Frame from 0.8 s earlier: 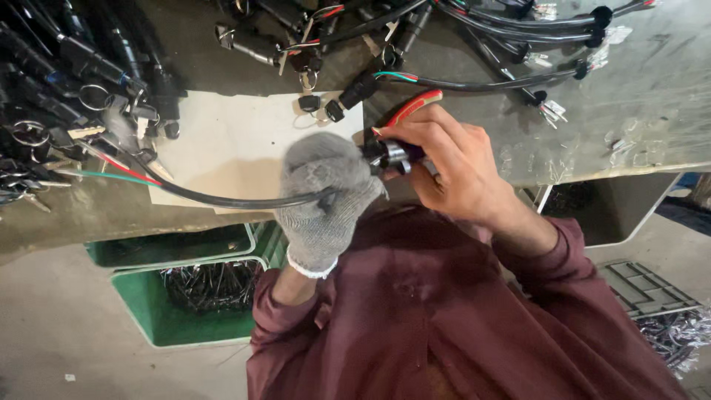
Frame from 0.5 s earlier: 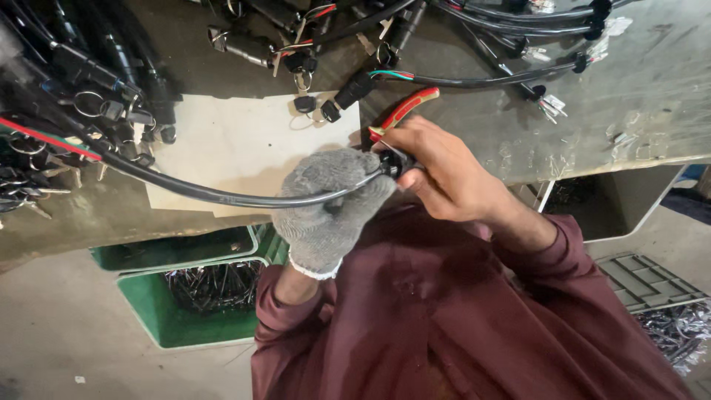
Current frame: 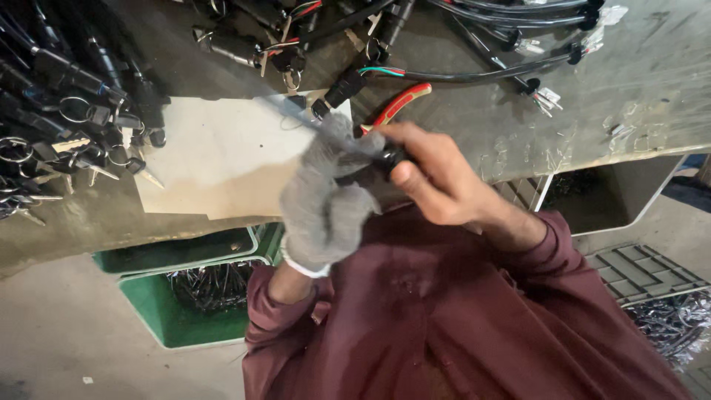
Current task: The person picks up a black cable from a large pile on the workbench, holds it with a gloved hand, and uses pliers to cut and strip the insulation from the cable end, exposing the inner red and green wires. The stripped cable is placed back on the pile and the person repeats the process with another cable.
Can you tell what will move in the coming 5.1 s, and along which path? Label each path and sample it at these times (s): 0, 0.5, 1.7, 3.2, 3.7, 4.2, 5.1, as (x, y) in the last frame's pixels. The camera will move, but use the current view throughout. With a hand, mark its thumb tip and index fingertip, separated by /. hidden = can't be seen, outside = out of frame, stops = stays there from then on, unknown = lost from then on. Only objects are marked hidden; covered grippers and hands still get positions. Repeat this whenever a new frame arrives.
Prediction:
black cable with red and green wires and end cap: (306, 120) (275, 111) (435, 109) (416, 110) hidden hidden hidden
red and yellow handled pliers: (391, 111) (391, 111) (396, 155) (391, 170) (373, 145) (399, 123) (399, 123)
left hand: (378, 177)/(352, 142) (383, 208)/(387, 177) (336, 197)/(365, 173) (383, 222)/(362, 154) (287, 180)/(242, 147) (288, 107)/(208, 55) (230, 184)/(270, 151)
right hand: (391, 170)/(375, 143) (387, 200)/(371, 196) (388, 169)/(378, 142) (376, 171)/(388, 154) (372, 157)/(376, 118) (357, 30)/(321, 16) (347, 216)/(359, 199)

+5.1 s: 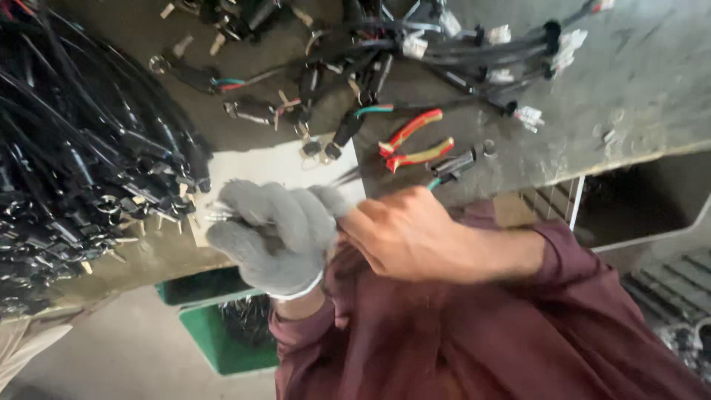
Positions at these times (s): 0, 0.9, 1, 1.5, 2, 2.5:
black cable with red and green wires: (339, 222) (316, 162) (314, 155) (281, 246) (233, 195) (277, 146)
black round cable cap: hidden hidden hidden (377, 169) (372, 180) (393, 180)
left hand: (250, 218)/(280, 191) (366, 234)/(373, 203) (317, 211)/(345, 181) (365, 207)/(351, 192) (373, 188)/(359, 179) (374, 192)/(358, 148)
right hand: (355, 239)/(365, 223) (560, 64)/(545, 70) (402, 137)/(401, 136) (367, 200)/(365, 148) (375, 197)/(367, 159) (387, 194)/(393, 198)

